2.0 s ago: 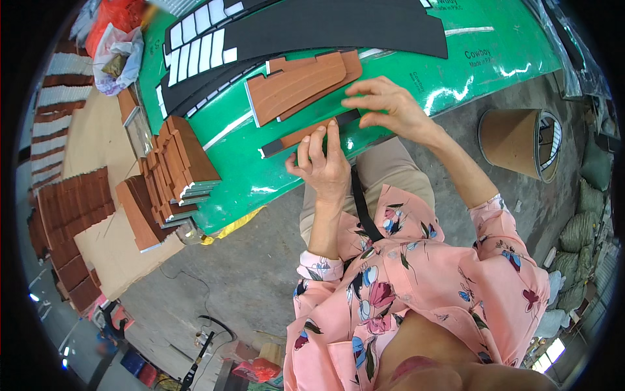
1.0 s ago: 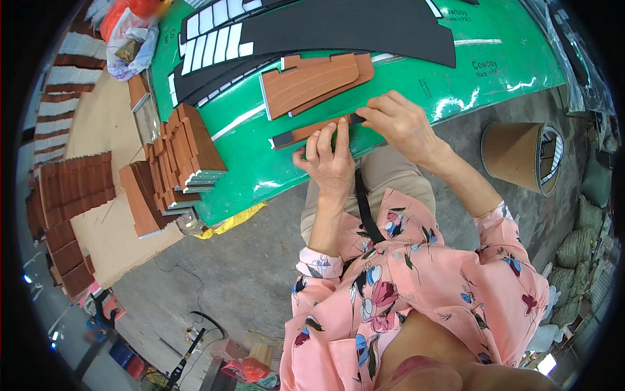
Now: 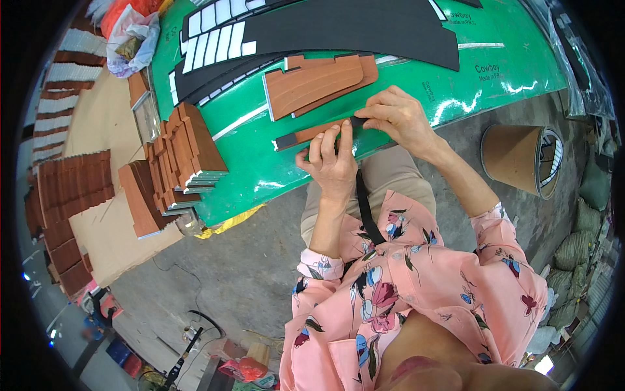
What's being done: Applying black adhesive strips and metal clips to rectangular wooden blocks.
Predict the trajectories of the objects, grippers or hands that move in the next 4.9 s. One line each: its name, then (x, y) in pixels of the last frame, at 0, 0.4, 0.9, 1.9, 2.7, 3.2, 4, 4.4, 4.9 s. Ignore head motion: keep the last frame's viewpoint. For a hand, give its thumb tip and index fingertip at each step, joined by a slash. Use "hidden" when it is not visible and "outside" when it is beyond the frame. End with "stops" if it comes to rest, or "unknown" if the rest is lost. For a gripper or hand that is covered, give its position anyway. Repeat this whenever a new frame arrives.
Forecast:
wood-grain block with metal end: (319, 130) (319, 130) (319, 131) (318, 130) (310, 81) (315, 82) stops
wood-grain block with metal end: (202, 139) (202, 139) (202, 139) (202, 139) (199, 135) (211, 150) (347, 120) (360, 118) (359, 118)
small black adhesive strip: hidden hidden hidden hidden hidden hidden hidden (259, 33) (263, 21)
right hand: (369, 128)/(363, 115) (368, 127)/(362, 114) (368, 128)/(361, 115) (369, 126)/(362, 112) (365, 57)/(362, 41) (402, 76)/(396, 64) (340, 85)/(331, 68) (261, 43)/(266, 32) (264, 15)/(268, 22)

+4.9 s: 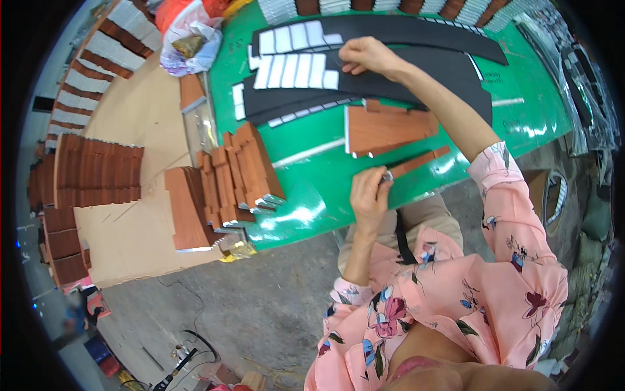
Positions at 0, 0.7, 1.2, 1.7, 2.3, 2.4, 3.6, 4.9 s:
wood-grain block with metal end: (415, 163) (398, 170) (397, 171) (400, 174) (416, 163) (416, 161) (414, 162) (387, 166)
small black adhesive strip: (337, 59) (393, 172) (387, 176) (387, 178) (387, 171) (388, 169) hidden hidden
right hand: (340, 54)/(340, 61) (403, 177)/(400, 163) (399, 179)/(396, 168) (398, 181)/(394, 170) (412, 182)/(402, 170) (410, 181)/(399, 170) (343, 26)/(338, 23) (448, 125)/(435, 115)

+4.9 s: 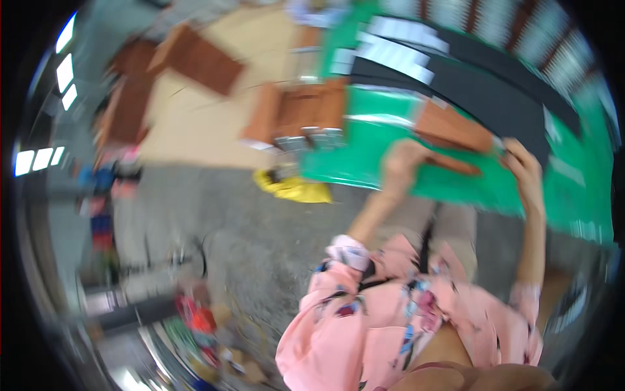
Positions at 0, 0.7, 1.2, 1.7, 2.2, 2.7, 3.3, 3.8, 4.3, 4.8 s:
wood-grain block with metal end: (444, 162) (445, 168) (447, 167) (444, 169) (446, 167) (448, 163) (447, 165) (451, 121) (455, 125) (455, 125)
wood-grain block with metal end: (335, 105) (335, 105) (335, 105) (335, 105) (335, 105) (335, 105) (335, 105) (337, 105) (357, 104) (429, 190)
small black adhesive strip: hidden (414, 162) (414, 165) (415, 165) (414, 164) (415, 155) (427, 134) hidden hidden hidden
small black adhesive strip: (499, 146) (477, 176) (474, 174) (473, 174) (472, 174) (474, 170) (478, 172) hidden hidden hidden
left hand: (420, 159)/(428, 154) (453, 189)/(460, 177) (453, 187)/(462, 178) (452, 188)/(462, 178) (452, 188)/(462, 178) (451, 182)/(464, 171) (441, 193)/(456, 180) (340, 139)/(329, 123) (352, 132)/(346, 119) (399, 196)/(403, 188)
right hand: (508, 158)/(502, 145) (480, 186)/(483, 175) (478, 184)/(480, 172) unknown

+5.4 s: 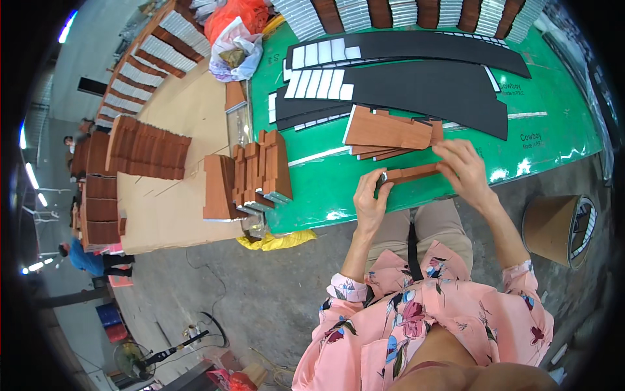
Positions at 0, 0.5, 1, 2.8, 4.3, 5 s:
wood-grain block with metal end: (412, 173) (425, 176) (422, 176) (404, 177) stops
small black adhesive strip: hidden (352, 79) (353, 79) (390, 180) (395, 176) (396, 176)
right hand: (440, 162)/(436, 147) (353, 87)/(357, 80) (358, 80)/(361, 79) (401, 185)/(397, 174) (402, 181)/(403, 171) (405, 181)/(406, 171)

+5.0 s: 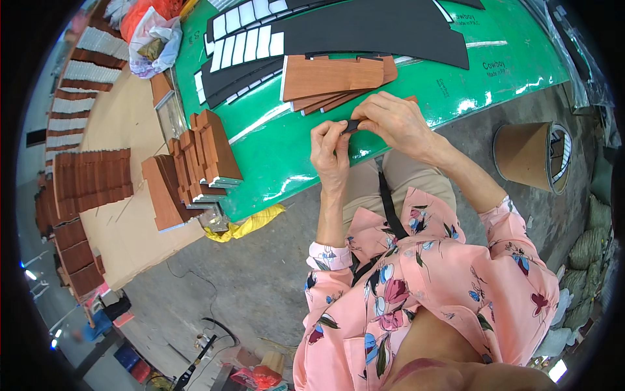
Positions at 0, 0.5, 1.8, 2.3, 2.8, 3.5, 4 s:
wood-grain block with metal end: (364, 121) (363, 122) (365, 121) (369, 119) (372, 121) (367, 120) (379, 122)
small black adhesive strip: (352, 126) (351, 126) (351, 127) (350, 127) (352, 127) (340, 138) (352, 147)
right hand: (363, 129)/(362, 117) (361, 129)/(360, 119) (359, 132)/(356, 119) (360, 129)/(356, 117) (360, 131)/(356, 118) (380, 103)/(366, 97) (286, 2)/outside

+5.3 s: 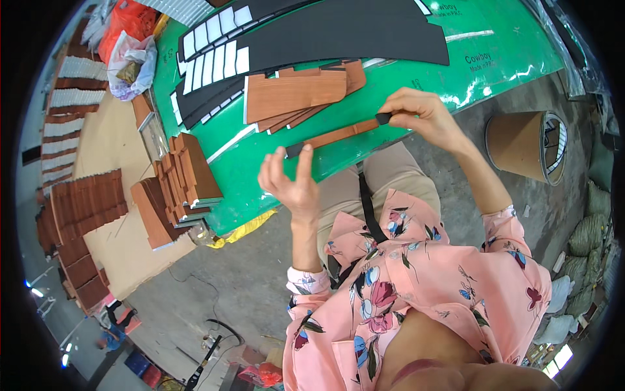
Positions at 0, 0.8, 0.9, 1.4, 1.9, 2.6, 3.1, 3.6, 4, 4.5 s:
wood-grain block with metal end: (337, 135) (325, 139) (325, 139) (325, 139) (324, 138) (327, 135) (293, 90) stops
wood-grain block with metal end: (201, 168) (201, 168) (201, 168) (201, 168) (201, 168) (201, 168) (195, 167) (219, 174) (327, 144) (338, 132)
small black adhesive strip: (294, 150) (292, 151) (292, 151) (292, 151) (291, 150) (291, 115) hidden hidden hidden hidden
small black adhesive strip: (383, 118) (362, 128) (362, 128) (361, 128) (363, 125) (376, 114) (344, 63) hidden hidden hidden
left hand: (303, 161)/(309, 147) (347, 147)/(350, 135) (347, 147)/(352, 134) (346, 148)/(351, 134) (344, 147)/(351, 130) (323, 177)/(327, 158) (214, 196)/(197, 196) (219, 210)/(202, 208) (294, 168)/(276, 156) (314, 153)/(297, 142)
right hand: (391, 122)/(382, 110) (375, 131)/(369, 119) (375, 131)/(369, 119) (373, 132)/(368, 120) (375, 130)/(368, 115) (373, 129)/(367, 108) (358, 64)/(355, 49) (406, 63)/(398, 51) (309, 42)/(301, 36) (254, 48)/(256, 39)

